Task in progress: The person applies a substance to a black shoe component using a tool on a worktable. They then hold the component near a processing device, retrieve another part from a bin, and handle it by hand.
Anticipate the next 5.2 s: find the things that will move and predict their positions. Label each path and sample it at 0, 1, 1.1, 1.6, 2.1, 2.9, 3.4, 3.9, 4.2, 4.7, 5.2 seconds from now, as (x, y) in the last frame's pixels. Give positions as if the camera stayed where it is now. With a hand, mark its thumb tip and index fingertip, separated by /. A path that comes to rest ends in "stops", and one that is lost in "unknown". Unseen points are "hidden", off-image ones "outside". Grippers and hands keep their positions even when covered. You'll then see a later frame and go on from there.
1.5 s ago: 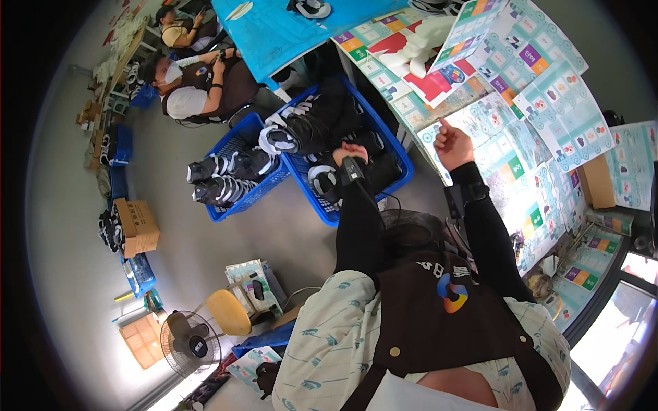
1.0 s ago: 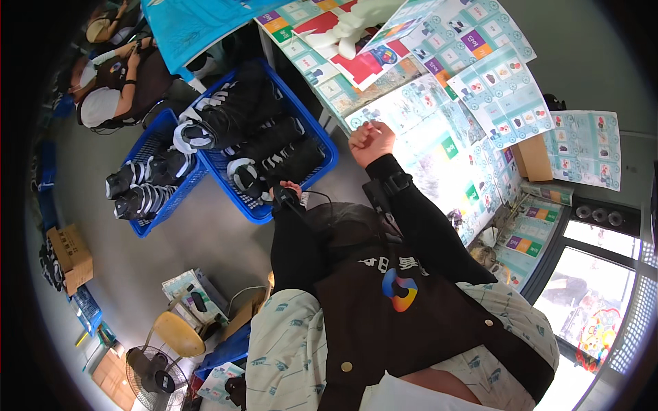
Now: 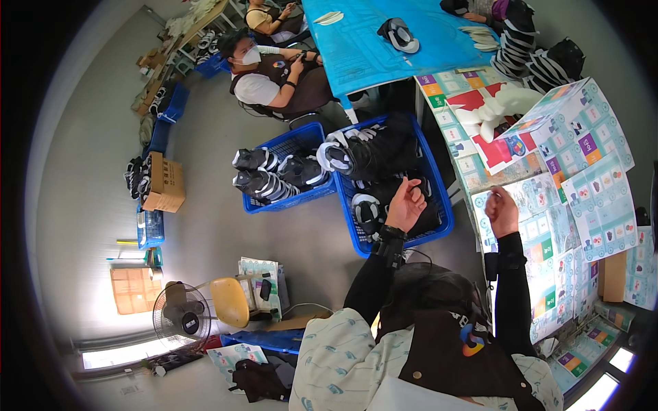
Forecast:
left hand: (406, 179)/(418, 176) (450, 213)/(467, 202) (448, 216)/(473, 208) (467, 234)/(457, 246) (467, 227)/(463, 240) (415, 129)/(416, 136) (411, 136)/(413, 144) (412, 172)/(416, 176) (404, 190)/(406, 194) (391, 227)/(392, 226) (370, 239)/(363, 234)
right hand: (498, 186)/(494, 190) (477, 222)/(480, 197) (480, 222)/(483, 196) (478, 231)/(472, 223) (478, 232)/(471, 226) (474, 231)/(467, 225) (472, 232)/(466, 227) (488, 245)/(526, 194) (479, 239)/(513, 190) (460, 246)/(460, 242) (446, 257)/(446, 255)

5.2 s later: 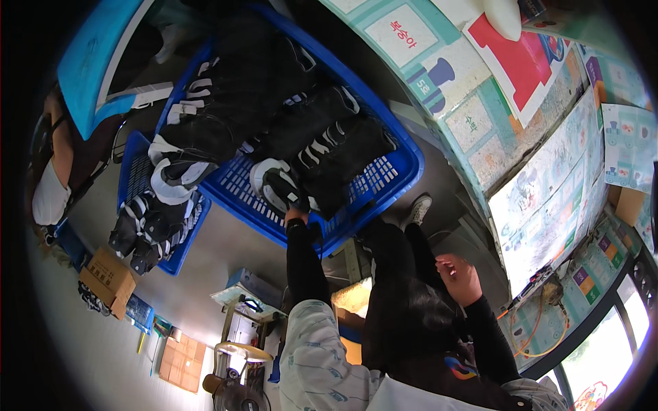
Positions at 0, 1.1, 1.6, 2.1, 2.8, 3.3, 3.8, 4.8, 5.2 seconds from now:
black shoe upper with white trim: (277, 186) (547, 399) (549, 401) (536, 390) (549, 308) (566, 269) (577, 235) (583, 280) (582, 281)
spray gun with hoses: (541, 275) (541, 275) (541, 275) (541, 275) (541, 275) (541, 269) (539, 263) (558, 288) (558, 286)
left hand: (307, 207)/(294, 203) (536, 401)/(557, 404) (534, 399)/(547, 397) (548, 392)/(537, 387) (518, 340)/(547, 307) (590, 271)/(589, 249) (605, 252)/(607, 228) (589, 280)/(593, 267) (587, 281)/(590, 269)
right hand: (441, 263)/(441, 257) (563, 362)/(585, 368) (544, 386)/(563, 383) (566, 375)/(560, 372) (556, 295)/(570, 287) (520, 267)/(528, 265) (524, 258)/(528, 257) (544, 282)/(540, 273) (544, 281)/(539, 272)

